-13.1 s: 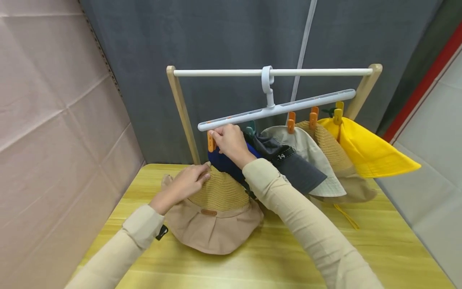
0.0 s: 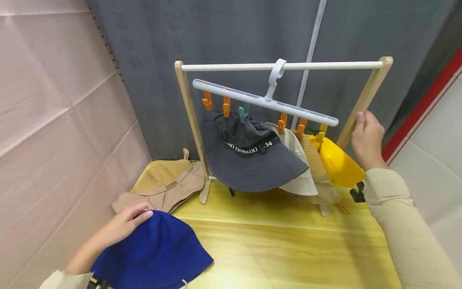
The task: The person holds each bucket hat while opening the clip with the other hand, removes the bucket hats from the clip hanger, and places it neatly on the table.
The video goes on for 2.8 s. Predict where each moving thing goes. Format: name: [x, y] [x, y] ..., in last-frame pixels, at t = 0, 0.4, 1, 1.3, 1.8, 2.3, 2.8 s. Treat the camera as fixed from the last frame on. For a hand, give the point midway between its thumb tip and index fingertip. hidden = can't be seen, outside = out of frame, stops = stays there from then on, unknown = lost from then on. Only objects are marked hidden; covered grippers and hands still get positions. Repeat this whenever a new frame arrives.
blue bucket hat: [156, 251] [160, 248] [158, 242] [156, 242] [159, 244] [161, 249] [161, 249]
left hand: [151, 216] [153, 211] [147, 208] [144, 210] [144, 208] [189, 161] [232, 131]

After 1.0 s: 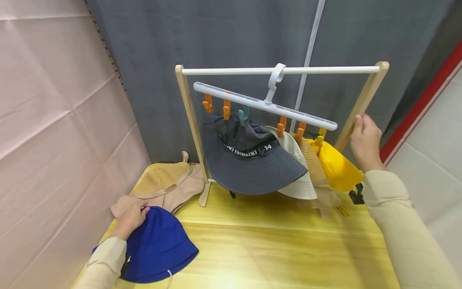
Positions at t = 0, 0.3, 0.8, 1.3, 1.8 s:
left hand: [145, 210] [142, 212] [142, 210] [188, 163] [232, 133]

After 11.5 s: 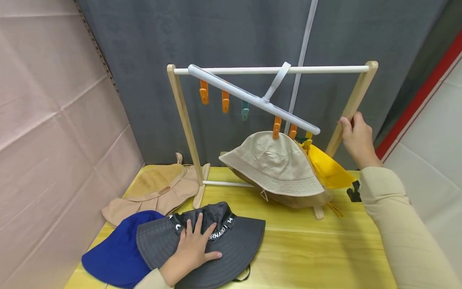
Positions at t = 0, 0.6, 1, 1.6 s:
dark grey lettered bucket hat: [204, 242] [216, 242] stops
left hand: [219, 239] [255, 160] [262, 138] [274, 123]

